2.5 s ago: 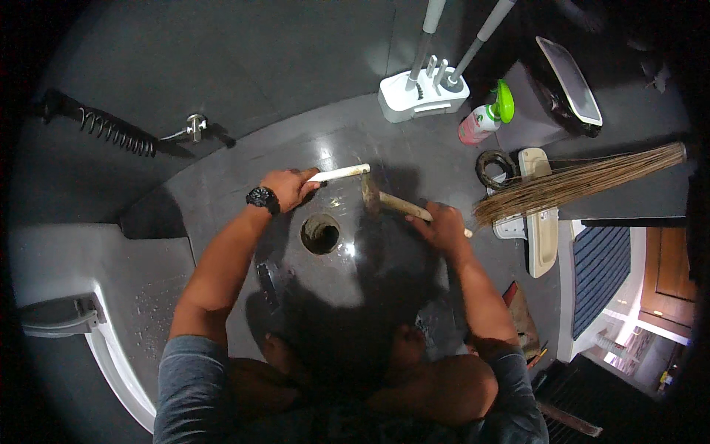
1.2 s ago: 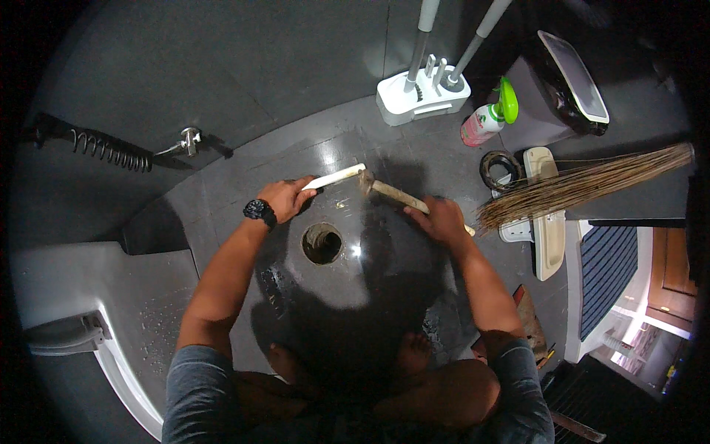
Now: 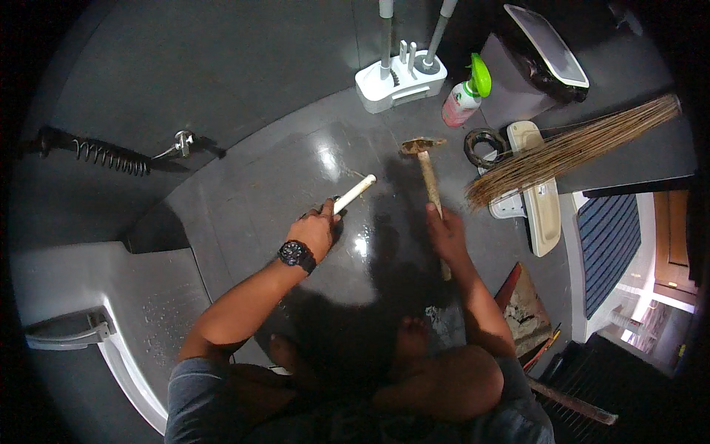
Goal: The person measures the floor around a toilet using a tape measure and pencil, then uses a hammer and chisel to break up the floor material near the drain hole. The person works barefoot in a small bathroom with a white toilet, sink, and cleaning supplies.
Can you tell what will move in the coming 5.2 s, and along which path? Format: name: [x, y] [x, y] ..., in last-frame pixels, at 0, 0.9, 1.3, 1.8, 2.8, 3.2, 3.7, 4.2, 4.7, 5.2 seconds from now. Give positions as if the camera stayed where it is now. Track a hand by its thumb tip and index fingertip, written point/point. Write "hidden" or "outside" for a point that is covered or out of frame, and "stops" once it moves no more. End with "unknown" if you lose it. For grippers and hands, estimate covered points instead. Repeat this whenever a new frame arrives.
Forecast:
hammer with wooden handle: [432, 189] [409, 199] [423, 197] [423, 202] [435, 223] [426, 229] [417, 225] [418, 219] [430, 234] [436, 241]
white plastic pipe with nail through its end: [351, 195] [351, 192] [352, 200] [354, 204] [343, 190] [349, 204] [353, 207] [355, 209] [318, 195] [299, 264]
left hand: [338, 217]/[330, 203] [343, 212]/[333, 212] [341, 216]/[333, 222] [342, 219]/[332, 221] [326, 204]/[318, 212] [338, 215]/[327, 221] [344, 220]/[334, 218] [348, 219]/[334, 218] [302, 206]/[291, 221] [290, 265]/[267, 281]
right hand: [429, 206]/[429, 224] [408, 214]/[404, 230] [421, 211]/[416, 229] [423, 216]/[417, 237] [433, 238]/[424, 259] [425, 248]/[419, 265] [418, 245]/[416, 260] [416, 234]/[417, 252] [429, 243]/[428, 263] [435, 249]/[428, 274]

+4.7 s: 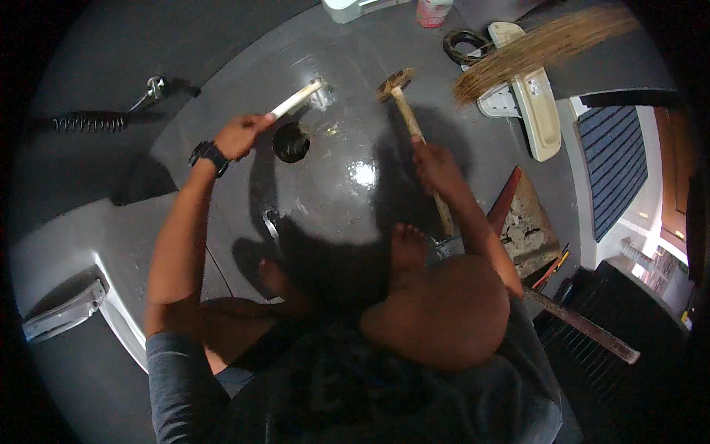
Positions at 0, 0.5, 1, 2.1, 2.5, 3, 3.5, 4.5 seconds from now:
hammer with wooden handle: [414, 130] [422, 137] [414, 145] [296, 124] [251, 183] [243, 204] [244, 213] [256, 207]
white plastic pipe with nail through its end: [291, 103] [279, 177] [238, 202] [276, 233] [277, 237] [292, 231] [297, 232] [302, 231]
left hand: [274, 114]/[266, 135] [268, 177]/[249, 202] [226, 204]/[214, 229] [284, 265]/[286, 265] [291, 265]/[283, 258] [302, 256]/[296, 256] [306, 250]/[296, 252] [309, 251]/[300, 252]
right hand: [413, 137]/[416, 162] [421, 144]/[418, 175] [419, 157]/[424, 182] [303, 138]/[335, 122] [260, 188]/[270, 171] [246, 210]/[254, 190] [246, 219]/[257, 199] [255, 213]/[270, 192]

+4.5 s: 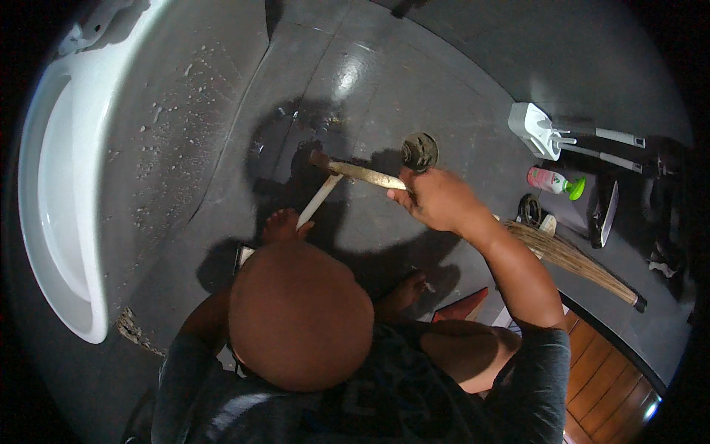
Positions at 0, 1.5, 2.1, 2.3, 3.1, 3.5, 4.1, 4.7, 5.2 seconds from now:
hammer with wooden handle: [385, 181] [393, 184] [394, 193] [402, 185] [387, 194] [390, 193] [399, 185] [388, 197] [389, 201]
right hand: [392, 191]/[408, 185] [404, 202]/[421, 201] [403, 209]/[419, 205] [412, 204]/[429, 204] [398, 211]/[415, 207] [401, 211]/[418, 209] [409, 205]/[426, 205] [397, 214]/[413, 210] [399, 218]/[416, 214]

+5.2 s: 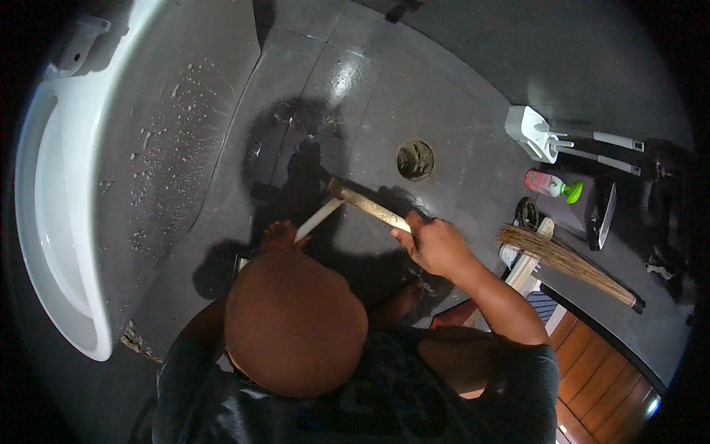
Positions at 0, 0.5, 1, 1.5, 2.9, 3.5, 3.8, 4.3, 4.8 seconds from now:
hammer with wooden handle: [385, 215] [446, 155] [439, 158] [401, 168] [400, 172] [404, 173] [400, 178] [417, 168] [398, 182]
white plastic pipe with nail through its end: [316, 220] [322, 188] [331, 175] [335, 173] [336, 180] [333, 174] [335, 177] [329, 179] [334, 185]
left hand: [308, 241]/[289, 230] [316, 213]/[299, 217] [321, 200]/[306, 204] [323, 197]/[306, 198] [322, 205]/[303, 206] [321, 201]/[304, 205] [322, 203]/[306, 204] [319, 205]/[300, 207] [322, 207]/[303, 210]
right hand: [395, 232]/[412, 227] [452, 179]/[465, 195] [447, 181]/[458, 197] [409, 188]/[426, 193] [408, 196]/[425, 199] [413, 194]/[427, 198] [409, 199]/[425, 201] [422, 193]/[436, 199] [405, 202]/[423, 206]

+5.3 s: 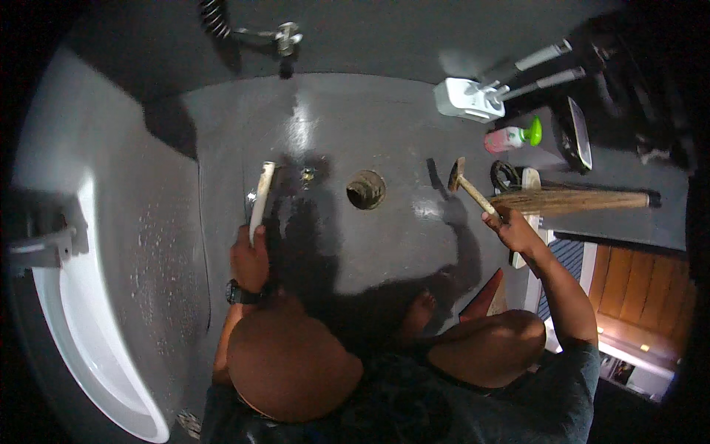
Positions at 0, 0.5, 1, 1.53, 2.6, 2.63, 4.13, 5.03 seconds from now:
hammer with wooden handle: [479, 199] [477, 210] [471, 219] [464, 204] [456, 185] [457, 185] [454, 200] [447, 207]
white plastic pipe with nail through its end: [261, 198] [362, 153] [405, 145] [407, 151] [404, 145] [404, 145] [407, 166] [401, 164]
left hand: [259, 226]/[254, 234] [351, 160]/[320, 159] [398, 150]/[370, 153] [398, 158]/[374, 151] [396, 154]/[370, 151] [395, 155]/[369, 152] [399, 174]/[374, 171] [394, 174]/[369, 167]
right hand: [482, 213]/[493, 219] [472, 225]/[471, 232] [464, 235]/[464, 240] [461, 219]/[457, 225] [453, 199]/[445, 206] [454, 199]/[446, 207] [454, 213]/[450, 222] [445, 223]/[441, 230]

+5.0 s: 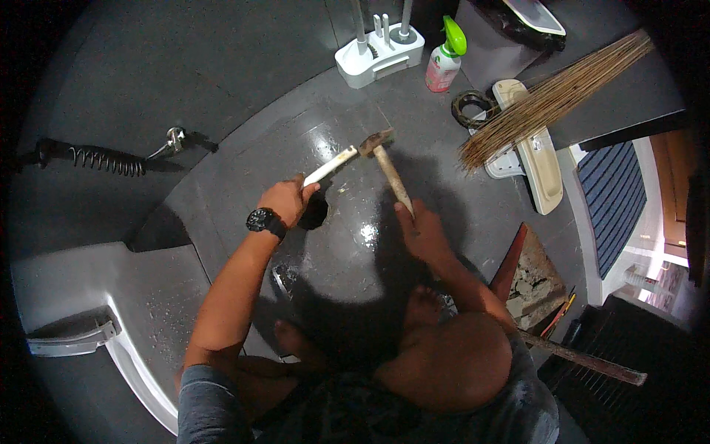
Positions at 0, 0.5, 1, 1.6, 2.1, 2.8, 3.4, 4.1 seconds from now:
hammer with wooden handle: [397, 186] [398, 183] [394, 180] [400, 193] [397, 195] [409, 193] [396, 194] [405, 200]
white plastic pipe with nail through its end: [326, 169] [330, 172] [332, 173] [333, 180] [338, 184] [334, 178] [335, 183] [341, 186]
left hand: [318, 185]/[299, 188] [322, 187]/[305, 193] [323, 187]/[305, 192] [326, 195]/[307, 202] [328, 199]/[308, 201] [325, 194]/[307, 200] [327, 200]/[308, 202] [332, 202]/[316, 204]
right hand: [398, 206]/[407, 213] [401, 207]/[408, 214] [393, 195]/[406, 203] [402, 212]/[411, 219] [399, 216]/[409, 220] [408, 214]/[415, 223] [395, 216]/[405, 219] [407, 222]/[415, 230]

